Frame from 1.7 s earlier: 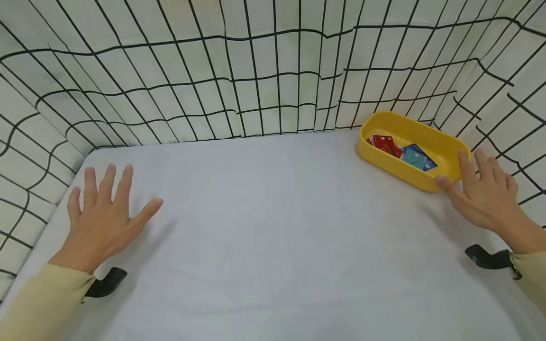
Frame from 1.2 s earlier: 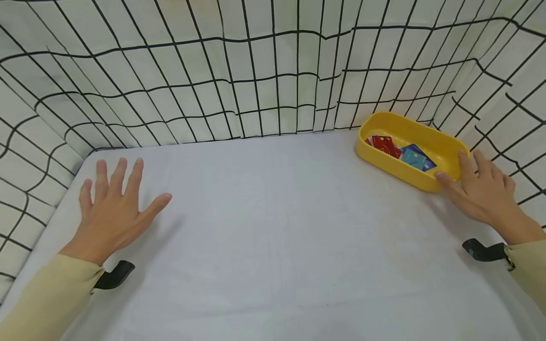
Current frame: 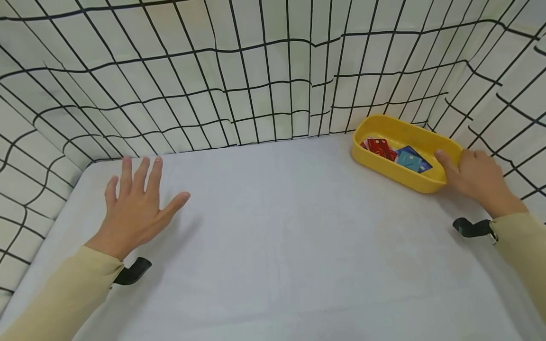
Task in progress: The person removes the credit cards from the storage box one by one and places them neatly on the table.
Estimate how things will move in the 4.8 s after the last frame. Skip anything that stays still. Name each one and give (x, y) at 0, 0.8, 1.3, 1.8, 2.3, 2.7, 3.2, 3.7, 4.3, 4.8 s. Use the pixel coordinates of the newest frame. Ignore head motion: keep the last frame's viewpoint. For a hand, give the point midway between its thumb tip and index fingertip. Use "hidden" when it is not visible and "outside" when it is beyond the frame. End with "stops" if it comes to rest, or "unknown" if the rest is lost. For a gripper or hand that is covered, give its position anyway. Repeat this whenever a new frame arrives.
yellow plastic storage box: (407, 154) (407, 154) (408, 154) (407, 155) (405, 157) (400, 159) (395, 165) (386, 173) (380, 179) (380, 183)
teal VIP card: (409, 161) (409, 161) (410, 161) (408, 161) (406, 163) (403, 167) (398, 173) (390, 181) (386, 188) (385, 191)
left hand: (164, 176) (179, 170) (200, 164) (221, 157) (244, 152) (260, 147) unknown
right hand: (443, 157) (447, 169) (448, 168) (446, 171) (443, 171) (439, 172) (433, 175) (426, 179) (420, 183) (417, 186)

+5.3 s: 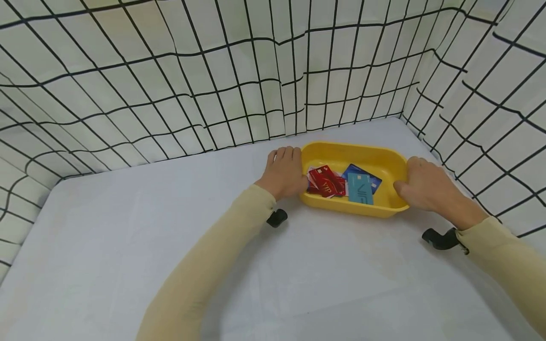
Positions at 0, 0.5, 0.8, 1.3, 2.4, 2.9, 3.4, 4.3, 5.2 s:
yellow plastic storage box: (355, 180) (351, 184) (347, 187) (338, 191) (319, 200) (310, 204) (301, 211) (283, 215) (280, 216)
teal VIP card: (360, 189) (357, 192) (352, 196) (345, 199) (327, 208) (320, 212) (313, 217) (296, 222) (294, 222)
left hand: (289, 164) (285, 175) (280, 182) (271, 192) (251, 207) (242, 213) (232, 222) (214, 228) (206, 226)
right hand: (392, 180) (388, 181) (382, 182) (374, 184) (354, 190) (346, 193) (338, 196) (322, 201) (320, 199)

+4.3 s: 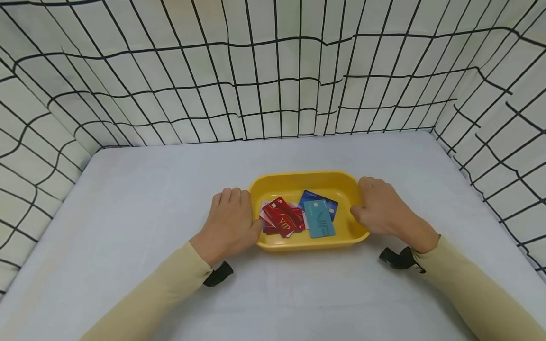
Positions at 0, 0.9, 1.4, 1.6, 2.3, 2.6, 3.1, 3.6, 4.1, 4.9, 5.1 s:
left hand: (242, 213) (236, 211) (254, 188) (270, 186) (307, 190) (311, 200) (310, 207) (307, 208) (306, 210) stops

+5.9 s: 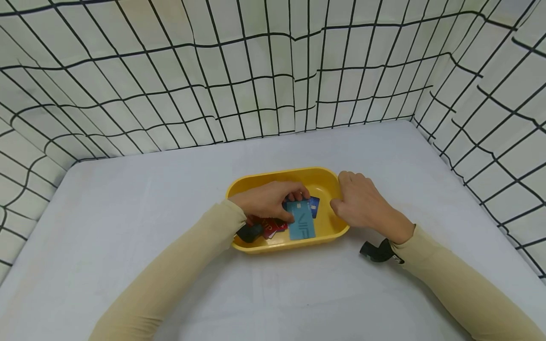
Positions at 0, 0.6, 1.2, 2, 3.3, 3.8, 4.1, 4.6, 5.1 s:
teal VIP card: (300, 220) (301, 220) (301, 221) (295, 222) (294, 219) (291, 212) (288, 205) (280, 197) (269, 195)
left hand: (292, 209) (293, 209) (293, 210) (289, 205) (275, 203) (268, 198) (262, 194) (254, 189) (240, 188)

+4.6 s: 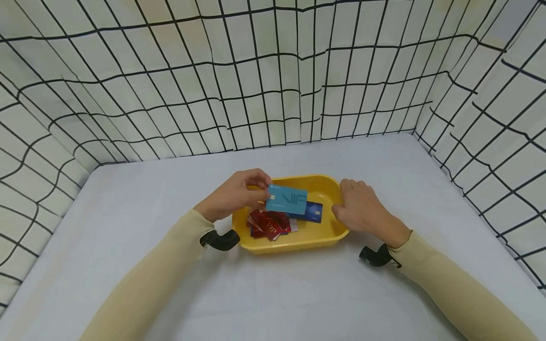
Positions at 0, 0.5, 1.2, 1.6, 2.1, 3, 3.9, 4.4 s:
teal VIP card: (286, 200) (274, 197) (256, 200) (249, 200) (232, 184) (205, 180) (202, 195) (205, 201)
left hand: (261, 192) (248, 191) (232, 196) (225, 197) (209, 181) (184, 181) (182, 194) (186, 198)

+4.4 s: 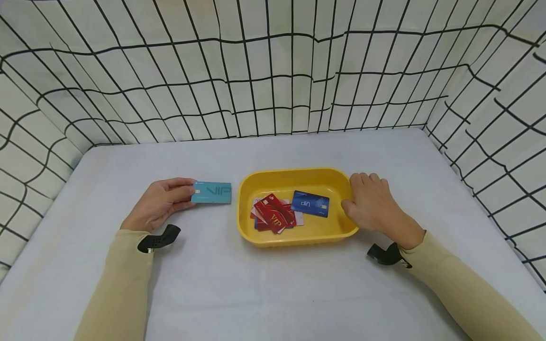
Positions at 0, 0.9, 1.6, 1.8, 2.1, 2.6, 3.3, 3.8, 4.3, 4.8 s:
teal VIP card: (211, 192) (211, 196) (211, 200) (210, 201) (216, 203) stops
left hand: (187, 187) (187, 190) (184, 190) (183, 190) (185, 185) (194, 176) (231, 178) (259, 190) (269, 201) (273, 202)

